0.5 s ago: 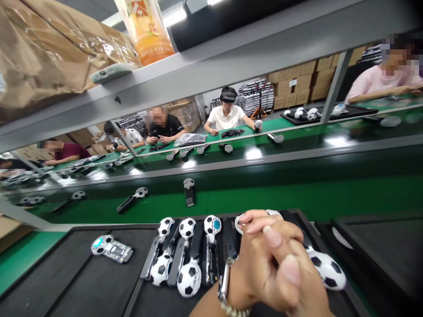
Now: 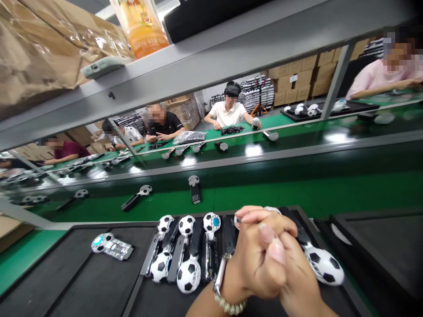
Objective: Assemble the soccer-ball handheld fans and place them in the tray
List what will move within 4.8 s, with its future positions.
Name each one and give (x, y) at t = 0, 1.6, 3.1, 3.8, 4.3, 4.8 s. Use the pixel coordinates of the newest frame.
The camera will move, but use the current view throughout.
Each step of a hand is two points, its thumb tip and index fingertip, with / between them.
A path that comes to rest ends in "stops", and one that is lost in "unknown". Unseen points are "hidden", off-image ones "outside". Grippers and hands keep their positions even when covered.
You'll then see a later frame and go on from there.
soccer-ball handheld fan with black handle: (194, 188) (194, 188) (273, 177) (277, 209) (303, 196) (321, 206)
left hand: (286, 246)/(300, 246) (293, 242)/(309, 242) (268, 190)/(263, 186) (319, 239)/(268, 195) (299, 235)/(286, 220) (343, 268)/(299, 204)
right hand: (262, 226)/(248, 226) (259, 226)/(244, 223) (296, 178)/(285, 185) (272, 187)/(267, 200) (332, 175)/(281, 173) (339, 171)/(292, 175)

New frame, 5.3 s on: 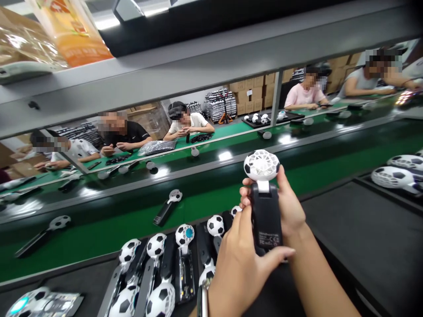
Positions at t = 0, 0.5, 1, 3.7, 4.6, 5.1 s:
soccer-ball handheld fan with black handle: (265, 201) (261, 182) (401, 202) hidden hidden hidden
soccer-ball handheld fan with black handle: (168, 207) (168, 207) (168, 207) (228, 210) (234, 208) (233, 209)
left hand: (290, 254)/(255, 205) (254, 209)/(247, 201) (349, 202)/(342, 190) (248, 217)/(222, 195) (236, 214)/(229, 190) (235, 214)/(230, 192)

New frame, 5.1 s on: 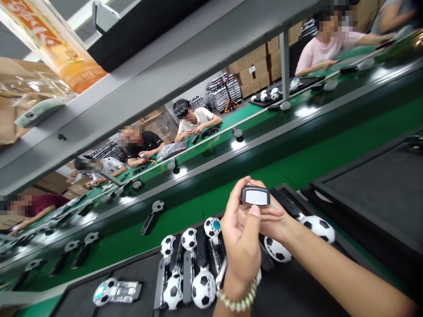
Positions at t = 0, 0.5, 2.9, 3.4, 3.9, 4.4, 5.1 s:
soccer-ball handheld fan with black handle: (255, 195) (257, 193) (265, 184) (258, 193) (254, 196) (257, 195) (258, 194)
left hand: (257, 202)/(247, 180) (262, 205)/(253, 182) (279, 205)/(266, 188) (274, 210)/(255, 192) unknown
right hand: (248, 181)/(253, 190) (256, 176)/(254, 190) (258, 171)/(264, 187) (253, 172)/(252, 187) (246, 180)/(248, 189) (247, 177)/(252, 190) (248, 178)/(255, 189)

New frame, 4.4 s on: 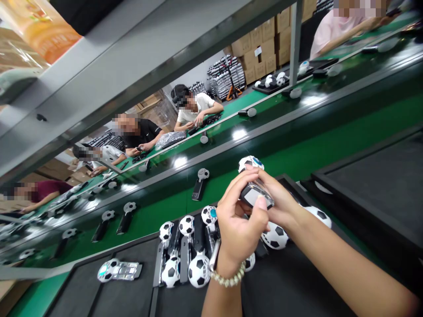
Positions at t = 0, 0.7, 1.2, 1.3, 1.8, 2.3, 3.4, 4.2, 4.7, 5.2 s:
soccer-ball handheld fan with black handle: (254, 185) (256, 184) (256, 185) (256, 185) (257, 184) (257, 185) outside outside stops
soccer-ball handheld fan with black handle: (200, 184) (200, 184) (200, 184) (200, 184) (200, 184) (200, 184) (200, 184) (292, 138) (276, 129) (256, 192)
left hand: (263, 197)/(259, 176) (258, 195)/(260, 180) (254, 195)/(259, 181) (254, 195)/(259, 181) (252, 194)/(260, 181) (267, 203)/(257, 171) unknown
right hand: (245, 166)/(249, 179) (246, 167)/(253, 179) (247, 164)/(254, 179) (247, 164)/(254, 180) (249, 166)/(256, 184) (248, 166)/(254, 183) (286, 140)/(288, 145) (354, 129)/(356, 135) (297, 135)/(293, 142) (244, 179)/(244, 184)

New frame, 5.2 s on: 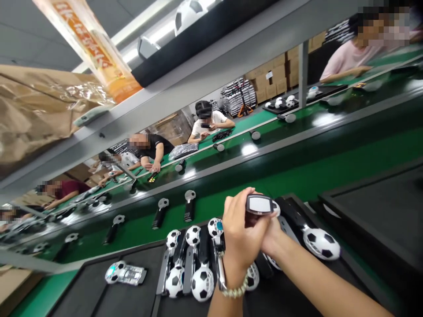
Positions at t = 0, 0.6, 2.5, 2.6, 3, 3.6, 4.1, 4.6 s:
soccer-ball handheld fan with black handle: (261, 206) (266, 206) (275, 199) (275, 199) (275, 198) (275, 198) (274, 197) (271, 200)
left hand: (269, 210)/(254, 189) (277, 212)/(261, 189) (274, 220)/(271, 200) (275, 221)/(271, 200) (280, 223)/(272, 200) (264, 216)/(269, 202) (258, 212)/(269, 200) (267, 212)/(273, 197)

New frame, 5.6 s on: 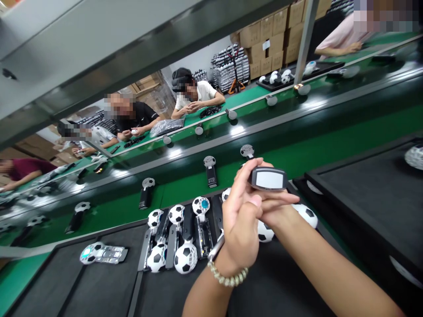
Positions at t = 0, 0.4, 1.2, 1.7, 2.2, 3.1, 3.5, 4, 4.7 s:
soccer-ball handheld fan with black handle: (268, 179) (269, 179) (256, 186) (258, 184) (261, 178) (263, 178) (279, 158) (357, 163) (408, 199)
left hand: (259, 194)/(262, 163) (261, 195)/(270, 168) (256, 187)/(255, 181) (254, 186)/(256, 177) (274, 195)/(254, 185) (265, 184)/(266, 167) (286, 198)/(279, 167) (363, 166)/(347, 153) (372, 130)/(374, 118)

